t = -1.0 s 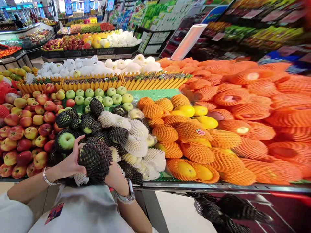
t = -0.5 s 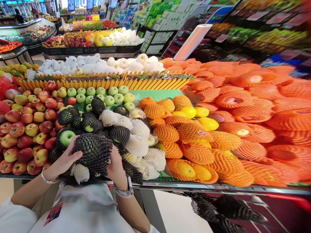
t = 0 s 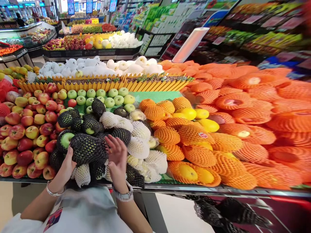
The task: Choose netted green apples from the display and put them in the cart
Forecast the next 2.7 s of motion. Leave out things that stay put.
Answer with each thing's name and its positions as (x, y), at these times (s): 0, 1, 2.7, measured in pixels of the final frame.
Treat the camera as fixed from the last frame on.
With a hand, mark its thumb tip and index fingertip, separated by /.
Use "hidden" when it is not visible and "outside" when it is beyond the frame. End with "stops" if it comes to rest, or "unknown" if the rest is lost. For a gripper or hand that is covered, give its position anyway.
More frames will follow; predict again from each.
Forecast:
green apple in black foam net: (88, 149) (105, 145) (92, 155)
left hand: (71, 146)/(76, 142) (89, 162)/(74, 155) (80, 161)/(83, 158)
right hand: (108, 164)/(112, 141) (97, 159)/(98, 143) (94, 168)/(86, 144)

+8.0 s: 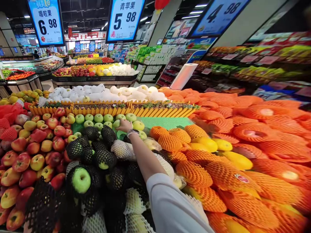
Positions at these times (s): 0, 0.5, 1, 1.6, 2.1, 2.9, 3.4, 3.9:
black foam net sleeve: hidden (87, 189) (104, 204) (104, 197) (109, 205) (113, 197) (116, 212) (112, 225)
green apple: hidden (131, 137) (126, 192) (113, 192) (117, 204) (115, 199) (116, 212) (112, 225)

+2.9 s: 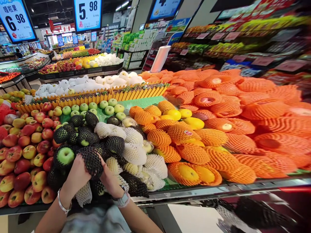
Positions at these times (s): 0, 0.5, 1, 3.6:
black foam net sleeve: (91, 161) (93, 170) (88, 177) hidden
green apple: (93, 162) (93, 170) (88, 177) hidden
left hand: (90, 163)/(98, 156) (78, 168)/(83, 167) (89, 190)/(80, 160) (94, 182)/(105, 179)
right hand: (104, 163)/(91, 151) (98, 183)/(93, 157) (90, 197)/(89, 161) (246, 209)/(250, 200)

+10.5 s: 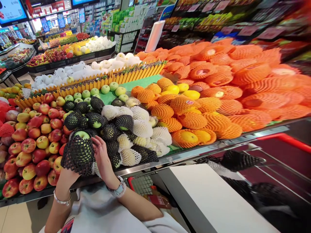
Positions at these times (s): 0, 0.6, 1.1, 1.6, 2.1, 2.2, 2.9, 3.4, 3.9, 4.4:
black foam net sleeve: hidden (116, 134) (94, 146) (85, 146) (80, 146) (79, 147) (72, 149) (83, 151) (84, 151) (85, 155)
green apple: hidden (118, 131) (94, 145) (85, 144) (80, 146) (79, 146) (74, 146) (83, 149) (84, 151) (85, 154)
right hand: (97, 148)/(94, 138) (121, 136)/(117, 127) (99, 149)/(96, 133) (92, 160)/(93, 130) (79, 168)/(81, 127) (77, 168)/(80, 124) (98, 152)/(88, 131) (87, 158)/(83, 153) (97, 146)/(84, 140) (97, 144)/(90, 131)

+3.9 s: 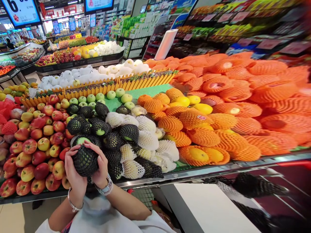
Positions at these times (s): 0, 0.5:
left hand: (67, 155)/(77, 153) (76, 156)/(86, 152)
right hand: (100, 157)/(86, 148) (100, 154)/(93, 138)

